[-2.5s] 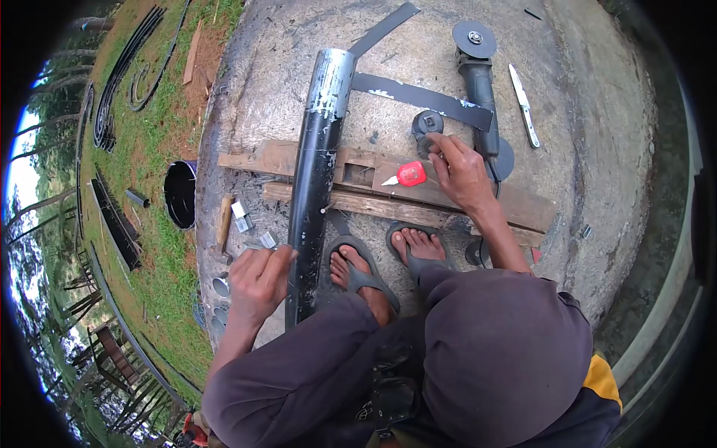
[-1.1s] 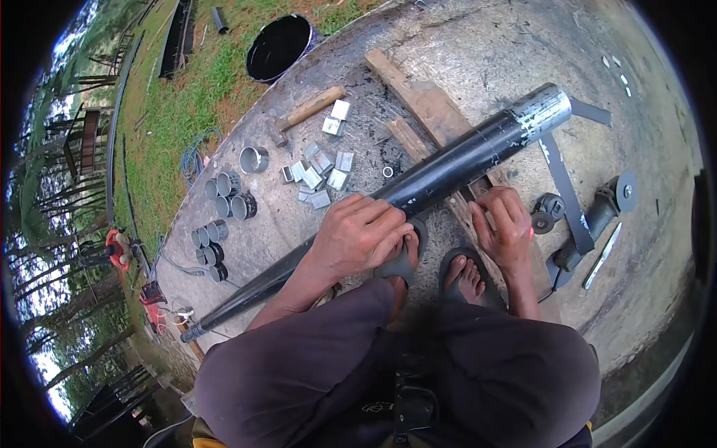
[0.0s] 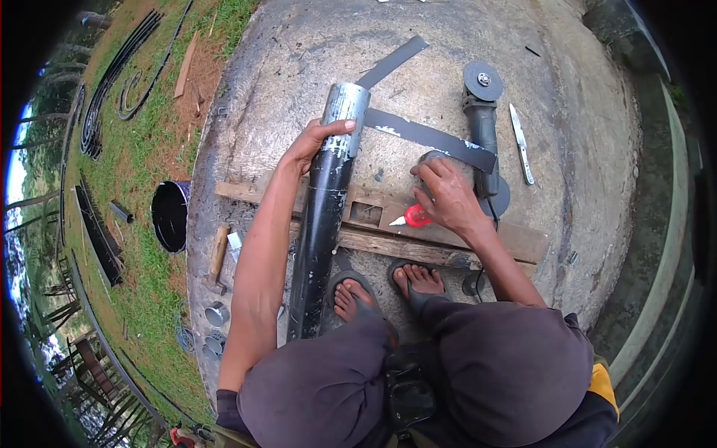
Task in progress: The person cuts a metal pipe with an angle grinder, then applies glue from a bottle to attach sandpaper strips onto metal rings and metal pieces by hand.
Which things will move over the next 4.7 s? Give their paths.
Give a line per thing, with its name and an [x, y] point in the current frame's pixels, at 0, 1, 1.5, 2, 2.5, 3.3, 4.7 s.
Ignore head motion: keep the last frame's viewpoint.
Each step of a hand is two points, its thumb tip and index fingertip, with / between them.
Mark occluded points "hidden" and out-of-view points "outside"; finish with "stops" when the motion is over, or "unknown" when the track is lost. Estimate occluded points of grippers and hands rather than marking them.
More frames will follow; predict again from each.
red glue bottle: [416, 216] [416, 216] [416, 216] [416, 216] [444, 197] [458, 213] [374, 289]
left hand: [353, 125]/[350, 129] [405, 252]/[399, 245] [374, 207]/[373, 197] [357, 198]/[353, 196] [296, 269]/[289, 265] [252, 244]/[244, 237] [332, 378]/[330, 369]
right hand: [416, 190]/[418, 173] [358, 221]/[348, 194] [547, 222]/[554, 213] [505, 239]/[516, 222] [448, 201]/[433, 188] [465, 208]/[470, 191] [372, 301]/[370, 291]

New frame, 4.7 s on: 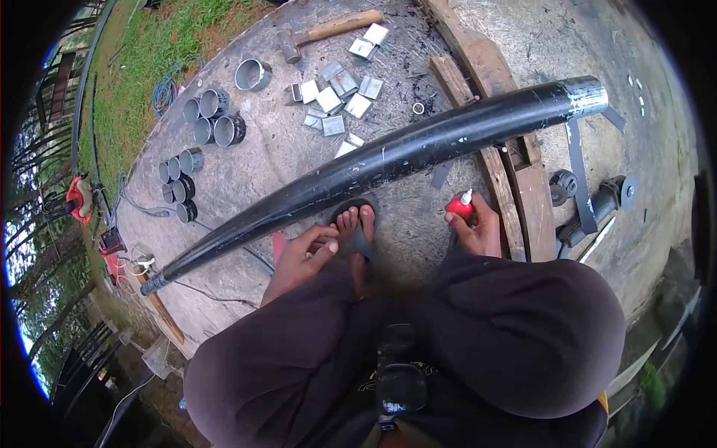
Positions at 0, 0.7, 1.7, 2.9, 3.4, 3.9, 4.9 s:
red glue bottle: [459, 208] [476, 281] [400, 219] [301, 268] [352, 227] [400, 223] [398, 218]
angle grinder: [599, 206] [599, 206] [599, 206] [599, 206] [597, 212] [607, 226] [607, 226]
left hand: [337, 250]/[338, 237] [452, 293]/[494, 251] [413, 227]/[402, 224] [318, 255]/[310, 256] [361, 227]/[359, 219] [411, 222]/[409, 216] [408, 220]/[408, 214]
right hand: [449, 215]/[457, 206] [462, 289]/[480, 275] [472, 309]/[483, 301] [396, 244]/[388, 227] [560, 247]/[584, 244] [564, 200]/[575, 176] [578, 225]/[591, 218]

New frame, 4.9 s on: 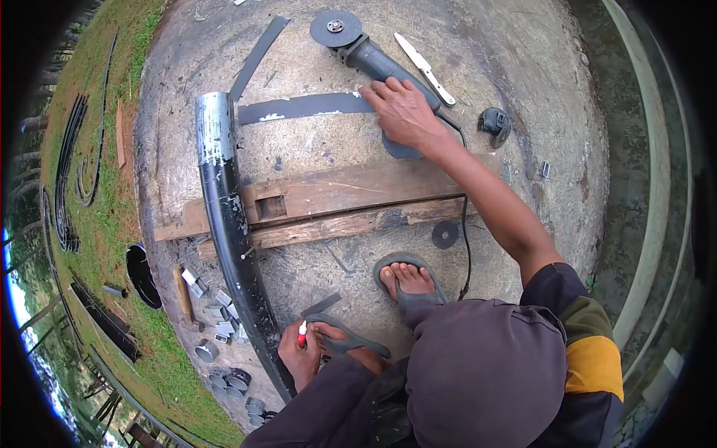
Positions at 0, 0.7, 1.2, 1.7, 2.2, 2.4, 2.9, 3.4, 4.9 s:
red glue bottle: [301, 337] [302, 335] [299, 348] [293, 340] [273, 340] [280, 341] [297, 342] [300, 348] [325, 291]
angle grinder: [375, 63] [375, 63] [414, 68] [567, 187] [571, 198] [570, 212] stops
long grey-backed sandpaper strip with white patches: [314, 105] [450, 74] [477, 87] [477, 87] [477, 87] [477, 87] [477, 87] [466, 45] [419, 71]
small round black tape measure: [492, 120] [492, 120] [492, 120] [492, 120] [492, 120] [492, 120] [492, 120] [506, 77] hidden
left hand: [309, 327]/[305, 324] [310, 327]/[306, 323] [307, 336]/[302, 334] [304, 337]/[301, 331] [289, 334]/[281, 327] [300, 338]/[290, 331] [309, 337]/[303, 333] [311, 345]/[306, 341] [343, 377]/[322, 379]
right hand: [378, 113]/[370, 92] [488, 97]/[507, 80] [418, 96]/[430, 77] [551, 203]/[565, 203] [552, 202]/[574, 196] [519, 199]/[533, 180] [501, 155]/[506, 133] [501, 84]/[514, 62] [419, 186]/[396, 153]

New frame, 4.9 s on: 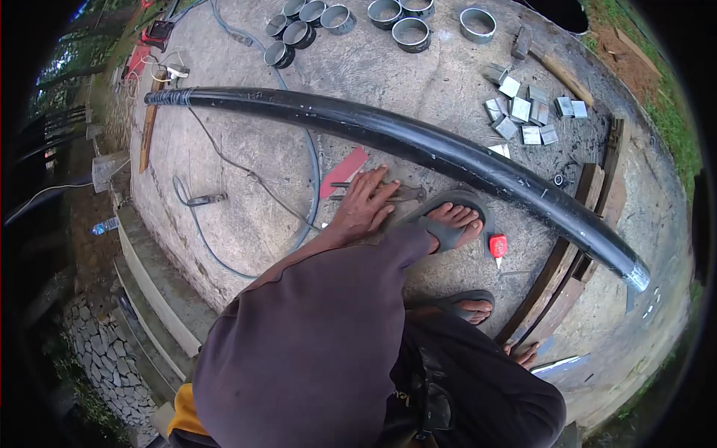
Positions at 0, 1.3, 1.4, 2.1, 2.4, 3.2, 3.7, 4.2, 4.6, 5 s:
red glue bottle: [497, 245] [497, 245] [497, 245] [506, 257] [559, 322] [575, 343] [565, 338] [518, 288] [530, 306] [530, 306]
white glue bottle cap: hidden [327, 233] [340, 232] [495, 218] [568, 283] [574, 313] [566, 323] [500, 288] [504, 298] [504, 298]
wide silver metal ring: [477, 25] [477, 25] [477, 25] [477, 25] [477, 25] [477, 25] [477, 25] [477, 25] [475, 24] [585, 228]
left hand: [392, 210]/[397, 181] [326, 239]/[327, 223] [349, 226]/[354, 211] [467, 204]/[489, 200] [544, 269]/[550, 263] [549, 295]/[553, 289] [544, 307]/[544, 304] [557, 152]/[577, 126] [469, 41]/[486, 8] [589, 241]/[594, 198]
right hand: [514, 343]/[540, 344] [527, 347]/[546, 339] [510, 348]/[529, 340] [502, 271]/[515, 251] [549, 315]/[562, 309] [556, 325]/[570, 324] [545, 321]/[552, 320] [498, 284]/[510, 281] [510, 300]/[528, 294] [501, 276]/[519, 270]

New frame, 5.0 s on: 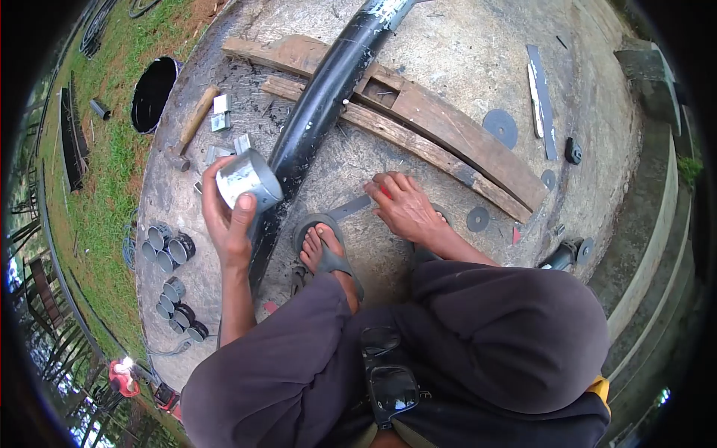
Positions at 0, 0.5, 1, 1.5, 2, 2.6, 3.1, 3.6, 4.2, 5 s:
wide silver metal ring: [249, 183] [346, 196] [348, 203] [357, 191] [360, 187] [358, 178] [362, 181] [361, 178] [365, 187] [363, 192]
short red sandpaper strip with grey back: [351, 207] [373, 180] [381, 186] [394, 195] [388, 161] [391, 186] [382, 188] [379, 186] [401, 174] [388, 175]
left hand: [247, 193]/[232, 159] [344, 201]/[337, 162] [333, 227]/[341, 160] [376, 220]/[347, 156] [376, 208]/[350, 158] [369, 193]/[352, 164] [374, 186]/[363, 159] [368, 181]/[360, 152] [383, 200]/[350, 172] [355, 195]/[353, 186]
right hand: [376, 210]/[370, 189] [371, 208]/[373, 200] [374, 198]/[374, 191] [394, 198]/[383, 181] [390, 187]/[389, 165] [400, 199]/[396, 183] [392, 199]/[389, 185] [389, 196]/[391, 182] [407, 180]/[419, 154] [393, 183]/[399, 171]

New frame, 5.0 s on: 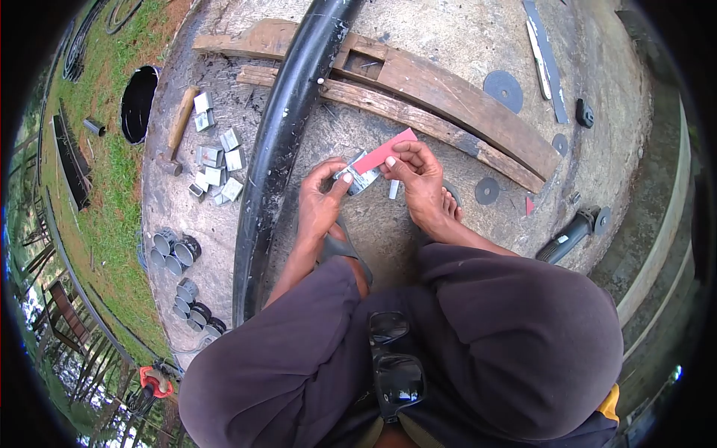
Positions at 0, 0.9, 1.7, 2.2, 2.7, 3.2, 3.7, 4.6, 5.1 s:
wide silver metal ring: [357, 174] [355, 179] [351, 178] [355, 167] [364, 178] [366, 154] [352, 164] [347, 167] [348, 172]
short red sandpaper strip with grey back: [382, 152] [367, 157] [356, 167] [367, 170] [377, 168] [387, 166] [354, 164] [343, 161] [347, 166]
left hand: [349, 177]/[347, 168] [346, 178]/[347, 174] [345, 182]/[337, 168] [352, 182]/[317, 145] [362, 215]/[313, 140] [359, 184]/[339, 147] [359, 179]/[342, 151] [349, 171]/[325, 155] [350, 177]/[320, 161]
right hand: [388, 160]/[393, 147] [373, 162]/[376, 148] [359, 174]/[371, 157] [356, 188]/[370, 143] [370, 227]/[374, 145] [362, 182]/[384, 129] [360, 177]/[367, 146] [344, 181]/[357, 147] [346, 188]/[355, 149]

